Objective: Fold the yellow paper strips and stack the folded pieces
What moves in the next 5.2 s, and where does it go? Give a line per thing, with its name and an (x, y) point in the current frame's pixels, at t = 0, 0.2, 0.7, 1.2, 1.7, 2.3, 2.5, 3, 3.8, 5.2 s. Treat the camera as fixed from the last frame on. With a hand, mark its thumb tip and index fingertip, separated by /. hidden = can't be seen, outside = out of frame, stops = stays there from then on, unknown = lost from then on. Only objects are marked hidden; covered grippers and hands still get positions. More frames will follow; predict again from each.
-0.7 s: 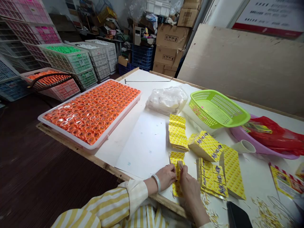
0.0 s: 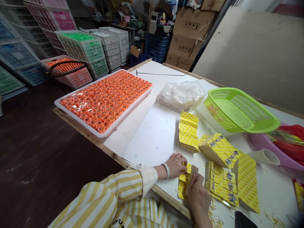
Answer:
left hand: (187, 173)/(186, 172) (186, 174)/(185, 174) (186, 174)/(184, 172) (185, 173)/(194, 166) (185, 175)/(194, 169) (185, 182)/(195, 169) (185, 181)/(195, 170) (181, 183)/(194, 169) (183, 185)/(188, 175) (184, 185)/(186, 184)
right hand: (193, 175)/(196, 177) (192, 174)/(195, 177) (189, 172)/(189, 175) (190, 173)/(195, 173) (189, 179)/(189, 186) (188, 189)/(197, 189) (185, 190)/(187, 196) (184, 191)/(180, 195) (185, 189)/(182, 190) (192, 193)/(187, 192)

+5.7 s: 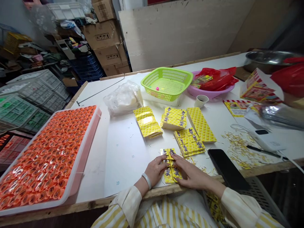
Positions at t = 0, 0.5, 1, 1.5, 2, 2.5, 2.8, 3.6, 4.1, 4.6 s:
yellow folded paper divider: (170, 166) (169, 160) (180, 180) (248, 214) hidden hidden hidden hidden hidden hidden
long yellow patterned paper strip: hidden hidden (148, 121) (148, 121) (140, 124) (160, 160) (160, 161) (160, 162) stops
yellow slotted card with purple print: hidden hidden hidden hidden hidden (192, 143) (187, 142) (184, 142) (183, 147) (188, 146)
left hand: (167, 167)/(171, 165) (164, 163)/(168, 157) (139, 128)/(134, 128) (148, 131)/(142, 132) (140, 135)/(135, 139) (161, 165)/(155, 172) (152, 166)/(150, 169) (153, 166)/(153, 166) (153, 166)/(153, 166) (161, 166)/(158, 159)
right hand: (178, 180)/(172, 168) (172, 173)/(169, 162) (184, 203)/(184, 187) (242, 219)/(246, 219) (229, 216)/(227, 204) (228, 164)/(232, 157) (188, 143)/(198, 134) (181, 135)/(189, 128) (183, 139)/(192, 133) (200, 137)/(198, 139)

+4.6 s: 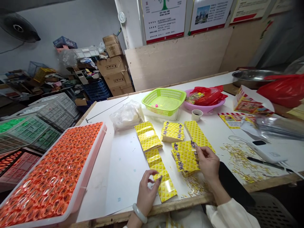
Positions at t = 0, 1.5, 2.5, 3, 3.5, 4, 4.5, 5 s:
long yellow patterned paper strip: (161, 175) (161, 175) (163, 176) (163, 178) (163, 179) (162, 179) (163, 185) (167, 189)
yellow slotted card with purple print: (186, 156) (169, 179) (179, 170) (174, 173) (169, 176) (170, 177) (173, 180) (178, 184)
left hand: (161, 177)/(158, 170) (162, 166)/(168, 173) (160, 165)/(150, 155) (159, 162)/(160, 161) (155, 163)/(158, 159) (154, 162)/(150, 165) (153, 168)/(154, 165) (163, 182)/(162, 176)
right hand: (195, 147)/(194, 149) (170, 164)/(165, 158) (175, 162)/(175, 163) unknown

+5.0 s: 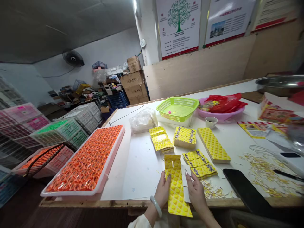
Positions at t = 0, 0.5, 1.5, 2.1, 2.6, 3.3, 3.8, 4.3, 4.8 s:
long yellow patterned paper strip: (176, 186) (183, 207) (171, 172) (175, 173) (176, 175) (174, 175) (174, 176) (178, 182) (177, 183)
yellow slotted card with purple print: (187, 183) (193, 200) (180, 171) (182, 166) (181, 168) (177, 170) (178, 171) (180, 171) (177, 172)
left hand: (172, 177)/(172, 174) (181, 201)/(181, 187) (171, 177)/(162, 163) (179, 177)/(178, 178) (179, 176)/(178, 177) (176, 180)/(175, 180) (173, 173)/(167, 160) (176, 173)/(176, 174) (172, 174)/(171, 175)
right hand: (185, 175)/(183, 175) (193, 192)/(190, 191) (178, 164)/(179, 167) (179, 162)/(181, 164) (177, 163)/(181, 165) (177, 168)/(179, 168) (175, 169)/(180, 170) (177, 170)/(183, 171) (175, 169)/(180, 170)

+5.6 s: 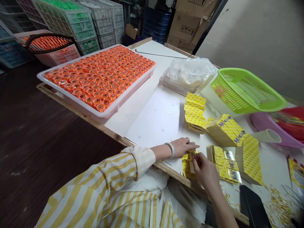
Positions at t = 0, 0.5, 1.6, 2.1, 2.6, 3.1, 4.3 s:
long yellow patterned paper strip: (189, 165) (191, 164) (190, 162) (189, 162) (190, 163) (189, 162) (200, 159)
yellow slotted card with purple print: (193, 161) (196, 163) (194, 161) (192, 161) (193, 162) (192, 162) (204, 158)
left hand: (188, 151)/(198, 147) (189, 156)/(199, 147) (188, 163)/(201, 149) (189, 163)/(195, 160) (186, 162)/(191, 158) (187, 164)/(185, 159) (201, 162)/(189, 142)
right hand: (193, 157)/(194, 161) (194, 165)/(203, 159) (201, 170)/(195, 160) (194, 169)/(192, 161) (197, 171)/(194, 164) (198, 171)/(194, 162) (206, 164)/(204, 160)

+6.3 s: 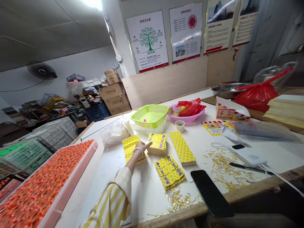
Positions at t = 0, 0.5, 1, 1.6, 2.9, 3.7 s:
yellow slotted card with purple print: (170, 172) (169, 171) (160, 180) (139, 203) (162, 185) (161, 195)
long yellow patterned paper strip: (132, 149) (132, 149) (132, 149) (132, 149) (134, 149) (128, 171)
left hand: (151, 141)/(145, 145) (158, 163)/(156, 162) (147, 157)/(146, 167) (121, 195)/(142, 171) (128, 153)/(127, 154) (124, 175)/(127, 172)

